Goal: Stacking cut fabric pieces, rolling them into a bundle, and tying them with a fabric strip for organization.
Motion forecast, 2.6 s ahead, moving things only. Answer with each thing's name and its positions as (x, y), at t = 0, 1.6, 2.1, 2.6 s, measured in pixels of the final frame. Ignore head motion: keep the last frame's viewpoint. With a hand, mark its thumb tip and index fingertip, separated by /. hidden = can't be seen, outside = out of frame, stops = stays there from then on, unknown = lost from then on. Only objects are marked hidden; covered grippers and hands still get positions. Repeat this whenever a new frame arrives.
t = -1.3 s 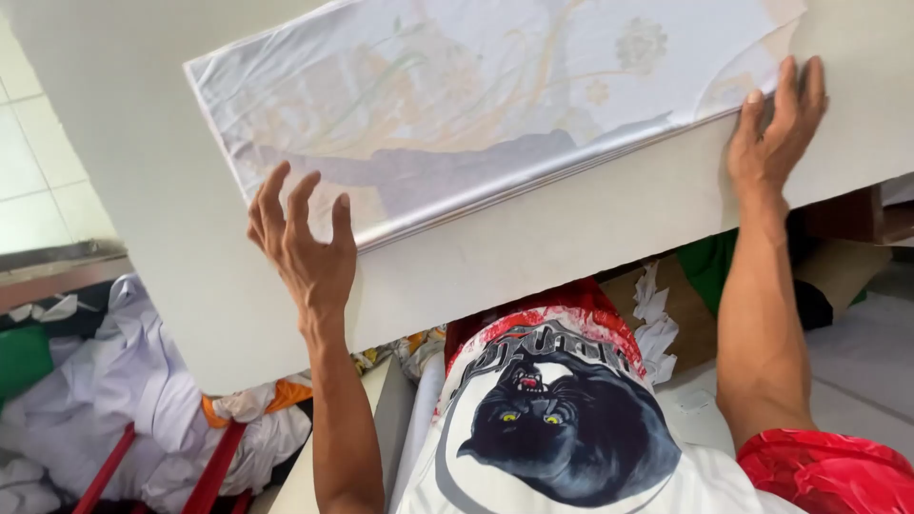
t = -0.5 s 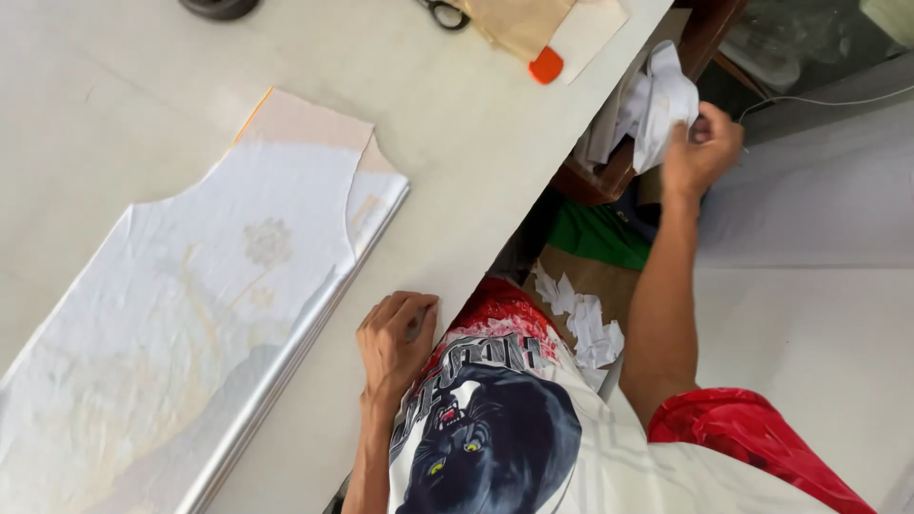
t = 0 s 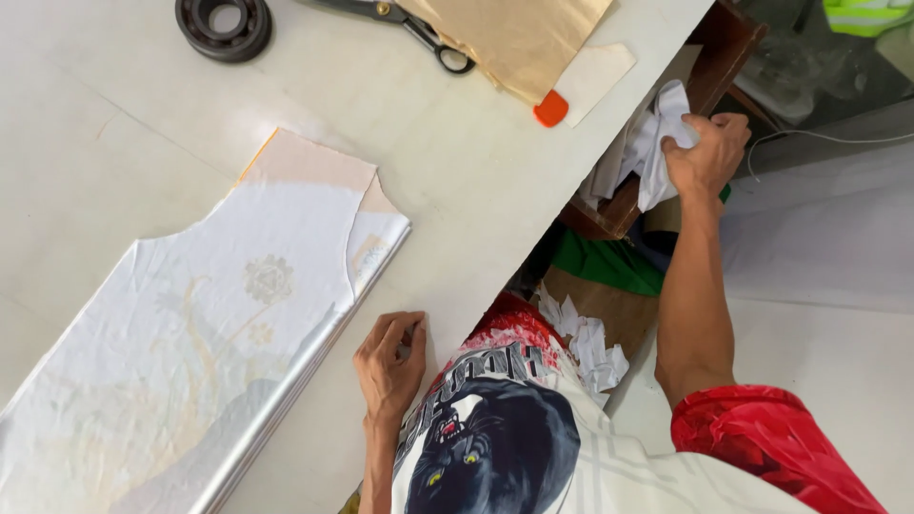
white printed shirt panel: hidden hidden (762, 154) (433, 371)
crumpled white fabric scrap: (660, 143) (702, 324) (702, 324) hidden
left hand: (419, 322)/(424, 322) (589, 267)/(580, 246) (499, 246)/(485, 212) outside

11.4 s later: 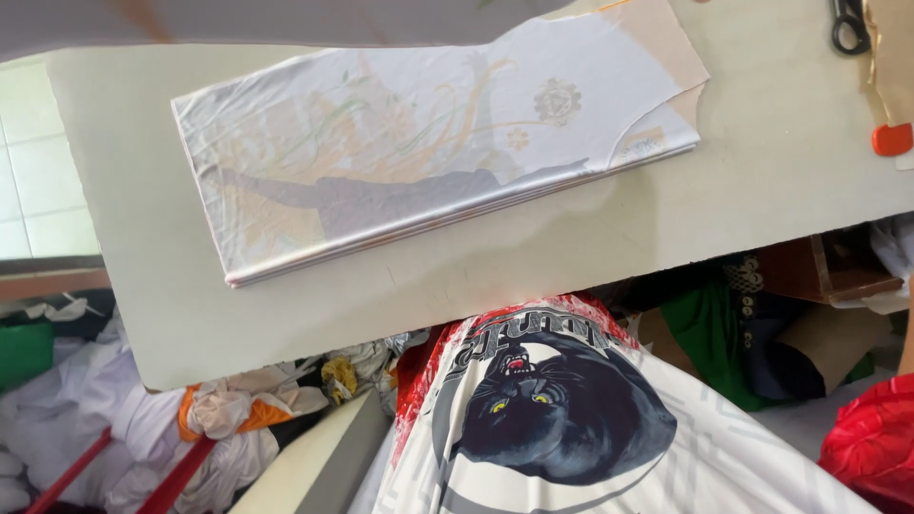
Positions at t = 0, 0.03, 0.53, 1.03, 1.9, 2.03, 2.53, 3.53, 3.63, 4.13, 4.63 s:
white printed shirt panel: hidden hidden hidden (413, 69) (391, 140) (395, 150) (401, 154) (417, 110) (418, 109) (436, 111) (427, 103)

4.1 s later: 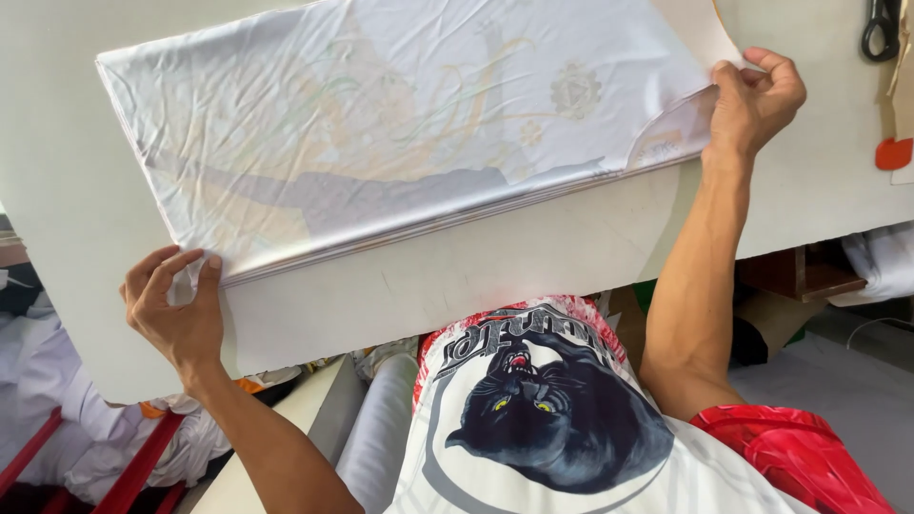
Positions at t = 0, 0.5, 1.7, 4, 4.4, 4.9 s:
white printed shirt panel: (414, 126) (405, 118) (395, 131) stops
white printed shirt panel: hidden hidden hidden outside (681, 284) (431, 346)
left hand: (215, 255)/(199, 253) (206, 252)/(180, 247) (302, 272)/(292, 257) outside (615, 356)/(602, 315) (260, 450)/(253, 429)
right hand: (724, 68)/(744, 56) (639, 85)/(676, 38) (796, 247)/(839, 240) outside (801, 230)/(769, 222) (633, 241)/(620, 240)

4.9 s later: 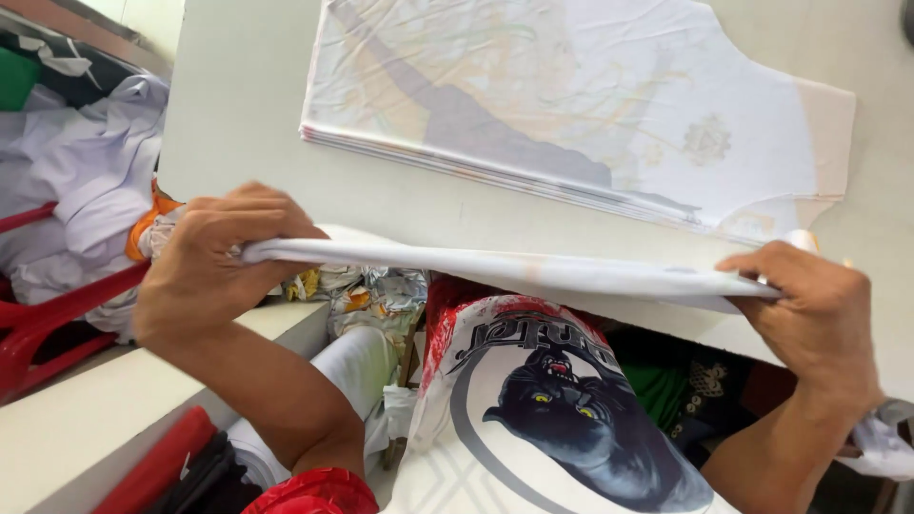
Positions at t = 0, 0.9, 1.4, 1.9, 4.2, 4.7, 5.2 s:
white printed shirt panel: (514, 267) (547, 132) (534, 135) (549, 124) hidden hidden (561, 49)
left hand: (325, 265)/(332, 243) outside (314, 147)/(313, 123) (322, 109)/(324, 98) unknown
right hand: (729, 279)/(721, 270) (786, 116)/(792, 129) (636, 257)/(656, 234) (664, 244)/(683, 225) unknown

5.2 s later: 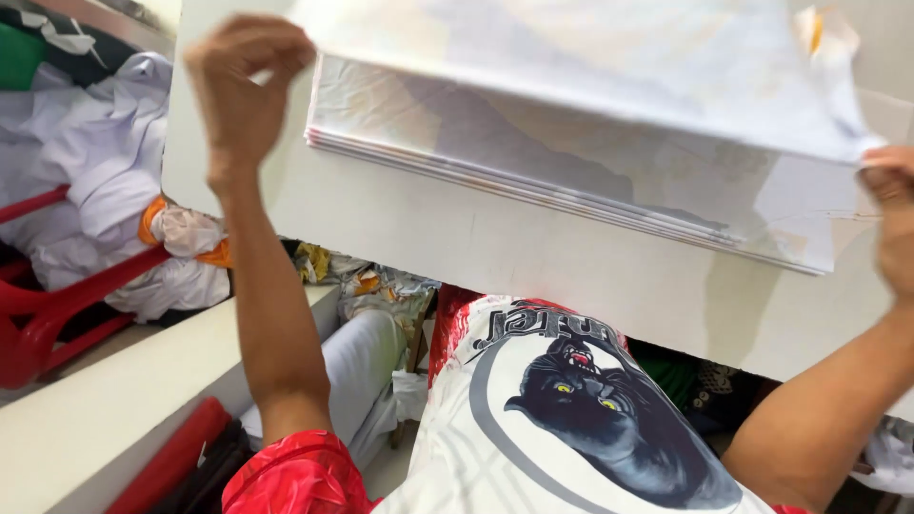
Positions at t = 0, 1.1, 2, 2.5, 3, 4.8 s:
white printed shirt panel: (571, 57) (576, 82) (614, 105) (616, 105) (605, 102) (573, 118)
left hand: (308, 42)/(312, 43) (364, 111)/(352, 117) (380, 132)/(368, 128) (380, 132)/(368, 126) (374, 125)/(361, 117) outside
right hand: (875, 165)/(867, 165) (796, 162)/(802, 161) (902, 210)/(871, 234) outside (749, 242)/(748, 234) (686, 268)/(730, 232)

